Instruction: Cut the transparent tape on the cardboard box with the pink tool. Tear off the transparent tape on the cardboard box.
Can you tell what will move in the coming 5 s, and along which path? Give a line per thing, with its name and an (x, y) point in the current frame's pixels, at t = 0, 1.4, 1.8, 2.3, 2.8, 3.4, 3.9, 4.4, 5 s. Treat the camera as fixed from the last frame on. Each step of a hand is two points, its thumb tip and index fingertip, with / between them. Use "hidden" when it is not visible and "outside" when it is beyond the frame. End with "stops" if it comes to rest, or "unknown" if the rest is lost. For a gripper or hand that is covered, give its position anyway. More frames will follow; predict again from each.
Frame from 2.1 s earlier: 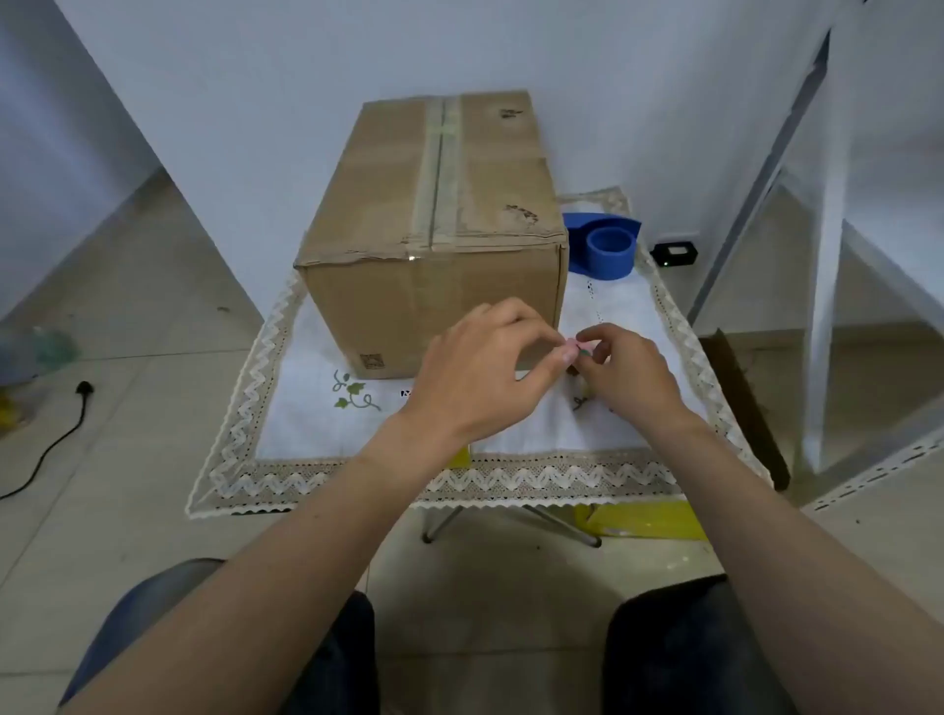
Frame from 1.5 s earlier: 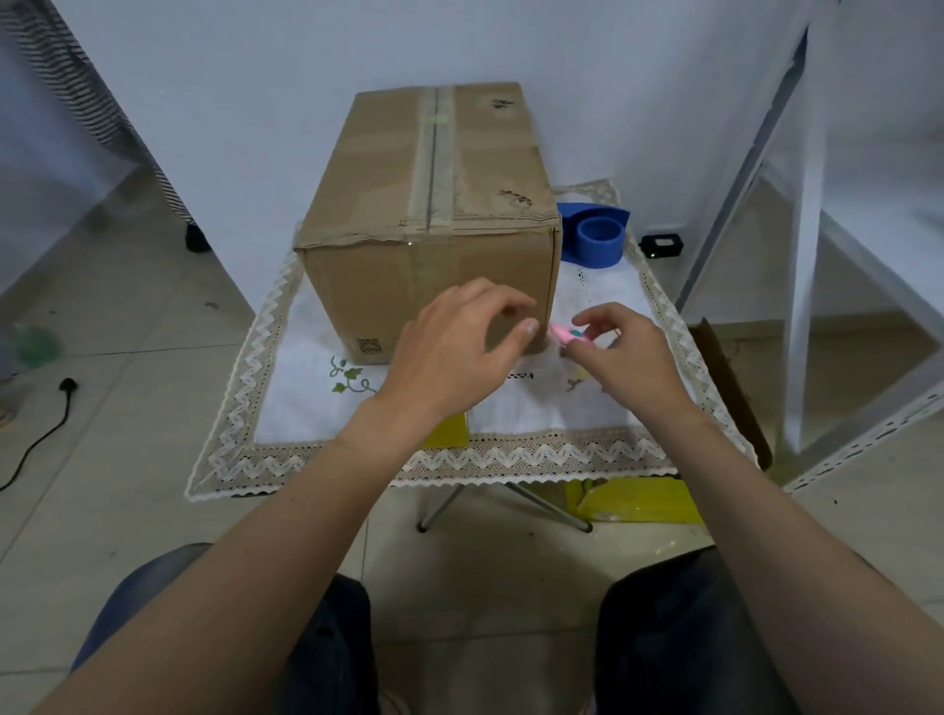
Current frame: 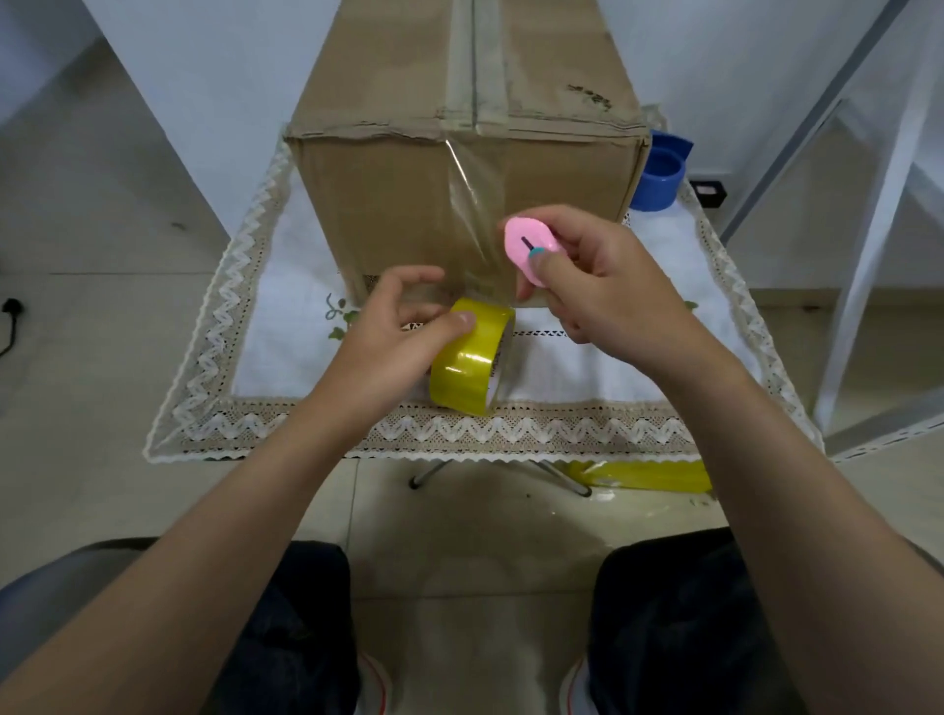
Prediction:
pink mini cutter: (533, 248) (489, 295) (483, 295) (494, 293) (542, 301) (599, 314) (607, 329) (614, 345) (614, 345)
yellow tape roll: (472, 355) (481, 366) (478, 366) (482, 366) (480, 366) (483, 365) (478, 370) (578, 347) (689, 259)
left hand: (473, 308)/(447, 270) (489, 337)/(469, 300) (489, 338)/(469, 300) (491, 334)/(475, 298) (491, 334)/(472, 294) (493, 335)/(476, 299) (489, 354)/(469, 303) (472, 299)/(489, 304) (476, 291)/(485, 313)
right hand: (541, 261)/(510, 242) (467, 296)/(463, 293) (459, 294)/(455, 293) (472, 291)/(461, 294) (520, 310)/(525, 310) (592, 305)/(599, 297) (479, 336)/(496, 366) (558, 317)/(574, 337) (690, 253)/(696, 262)

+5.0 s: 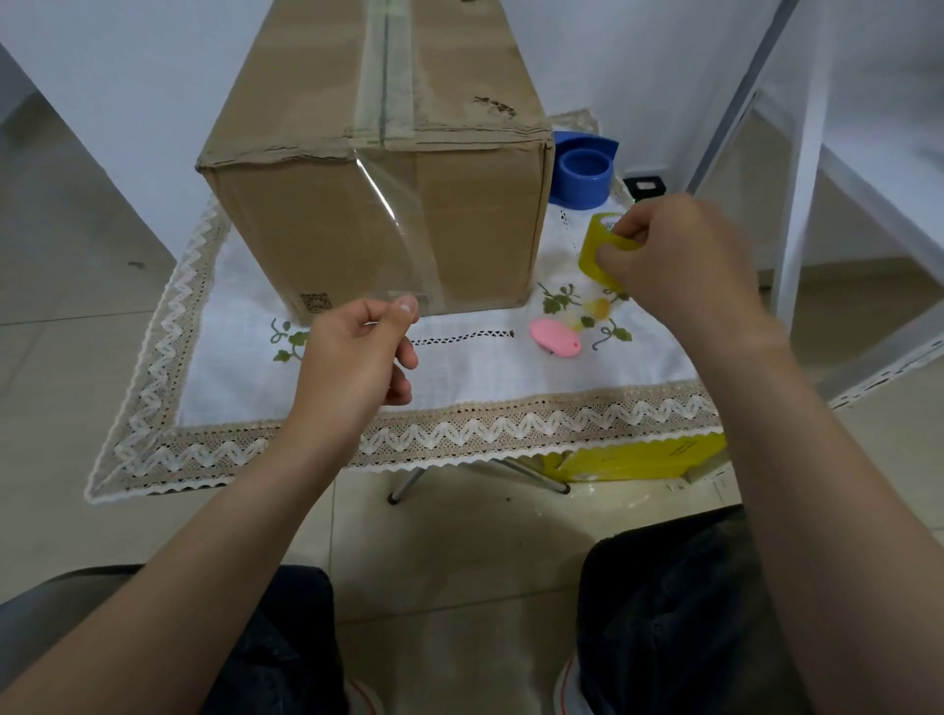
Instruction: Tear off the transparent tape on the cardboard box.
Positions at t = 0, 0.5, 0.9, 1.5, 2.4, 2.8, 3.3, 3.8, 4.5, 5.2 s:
yellow tape roll: (605, 251) (599, 267) (583, 248) stops
left hand: (405, 299)/(417, 321) (399, 299)/(407, 326) (391, 293)/(395, 319) (387, 287)/(393, 309) (391, 284)/(399, 301) stops
right hand: (609, 245)/(617, 253) (589, 241)/(603, 224) (463, 157)/(470, 107) (359, 134)/(376, 118) (352, 191)/(385, 122) (368, 165)/(389, 115) (373, 150)/(387, 109) (384, 138)/(393, 110) (404, 139)/(406, 107) (408, 143)/(408, 112)

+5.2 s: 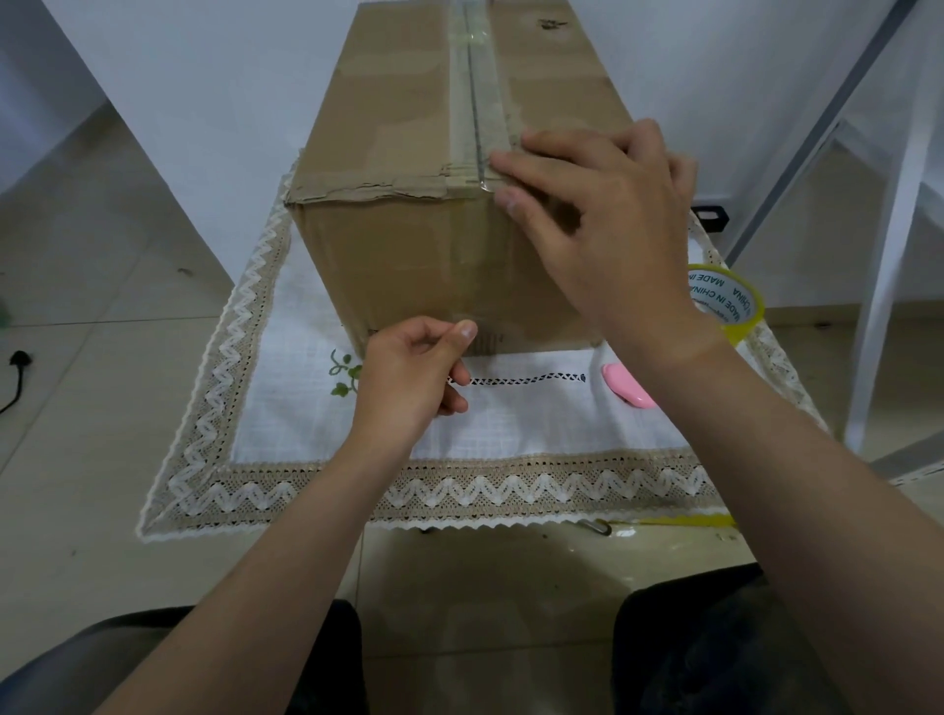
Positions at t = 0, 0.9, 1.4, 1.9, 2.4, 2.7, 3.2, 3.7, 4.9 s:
right hand: (504, 181)/(502, 147) (499, 213)/(498, 166) (514, 241)/(499, 170) (494, 263)/(520, 161) (496, 236)/(523, 161) (484, 250)/(528, 169) (475, 279)/(524, 173) (451, 280)/(523, 176) (481, 281)/(519, 171)

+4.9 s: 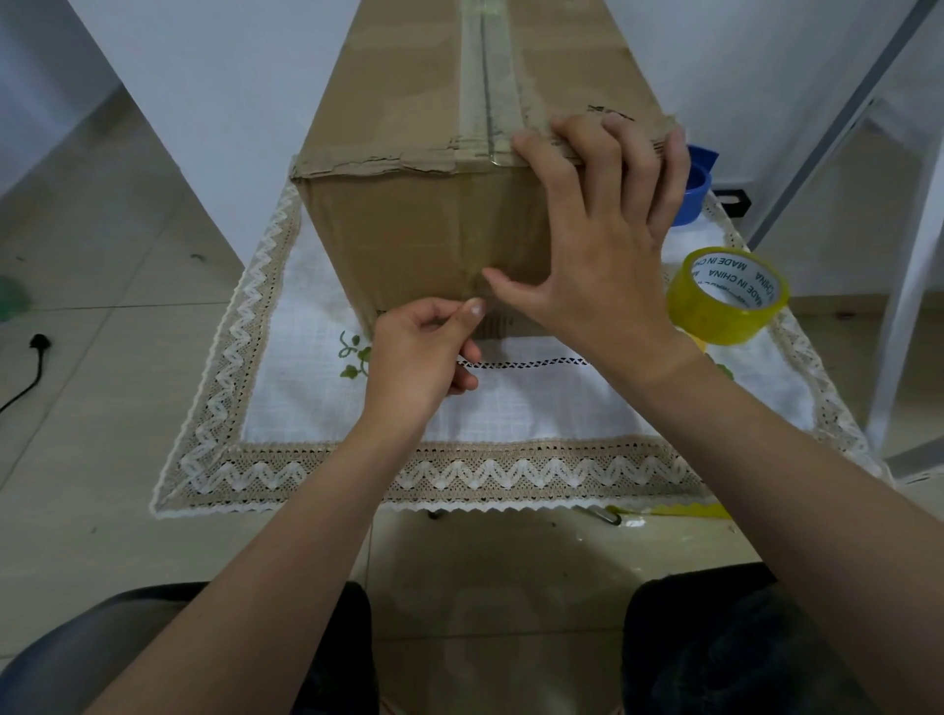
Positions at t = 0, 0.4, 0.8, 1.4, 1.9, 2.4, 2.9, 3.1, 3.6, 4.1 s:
left hand: (476, 296)/(480, 313) (477, 297)/(480, 316) (472, 296)/(478, 311) (473, 296)/(477, 311) (473, 298)/(478, 306) (470, 304)/(471, 309) (461, 317)/(481, 339) (470, 300)/(458, 272) (486, 261)/(434, 148) (487, 291)/(431, 148)
right hand: (494, 261)/(536, 145) (493, 251)/(535, 149) (464, 265)/(531, 148) (455, 272)/(532, 148) (458, 265)/(536, 144) (464, 274)/(544, 137) (460, 258)/(542, 137) (469, 282)/(547, 138) (495, 281)/(548, 147) (509, 241)/(550, 150)

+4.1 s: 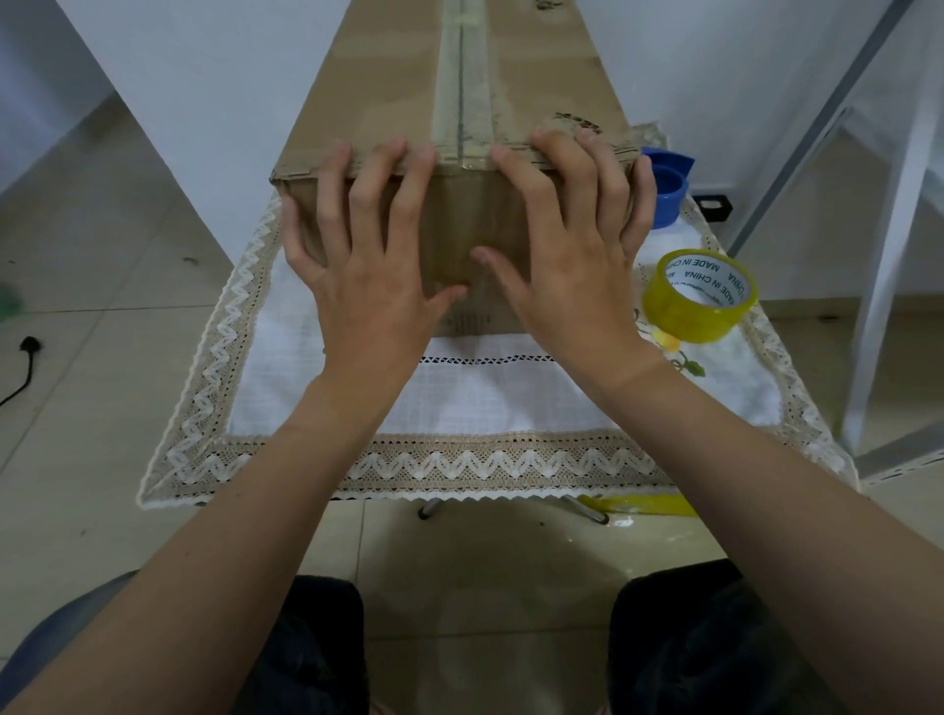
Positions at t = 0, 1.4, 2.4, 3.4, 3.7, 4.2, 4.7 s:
left hand: (467, 289)/(409, 151) (457, 212)/(423, 141) (436, 145)/(430, 148) (461, 282)/(406, 159) (454, 296)/(409, 154) (439, 298)/(407, 151) (447, 188)/(405, 152)
right hand: (487, 241)/(524, 153) (481, 216)/(520, 147) (481, 136)/(499, 139) (476, 267)/(517, 152) (479, 290)/(522, 154) (466, 288)/(511, 149) (465, 199)/(507, 134)

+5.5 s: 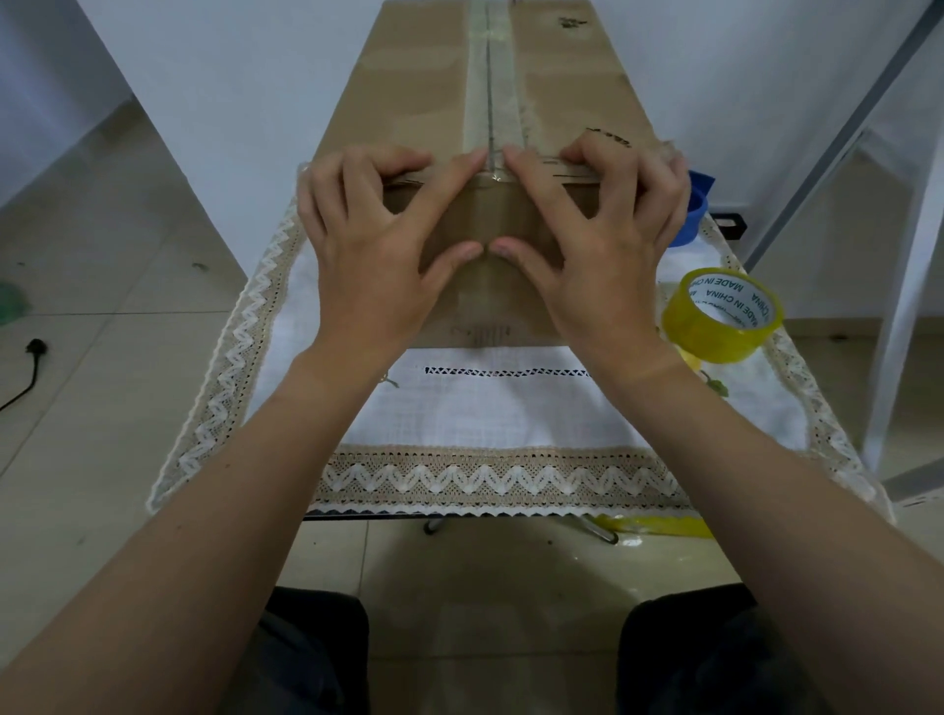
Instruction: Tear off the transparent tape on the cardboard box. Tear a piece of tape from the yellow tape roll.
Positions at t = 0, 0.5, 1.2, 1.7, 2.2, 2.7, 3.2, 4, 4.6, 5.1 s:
yellow tape roll: (721, 314) (721, 314) (708, 307) (689, 352) (527, 376) (509, 377) (518, 388) (514, 387) (527, 385) (538, 393)
left hand: (480, 222)/(455, 152) (472, 314)/(449, 169) (559, 295)/(582, 271) (586, 310)/(609, 333) (536, 380)/(540, 379) (527, 390)/(534, 401) (539, 407)/(530, 425) (537, 399)/(512, 421) (546, 390)/(526, 404) (546, 389)/(535, 404)
right hand: (499, 219)/(526, 154) (503, 313)/(540, 174) (702, 317)/(698, 260) (662, 292)/(675, 281) (542, 364)/(540, 331) (535, 375)/(530, 355) (538, 382)/(547, 377) (533, 386)/(535, 379) (542, 375)/(549, 370) (547, 373)/(545, 369)

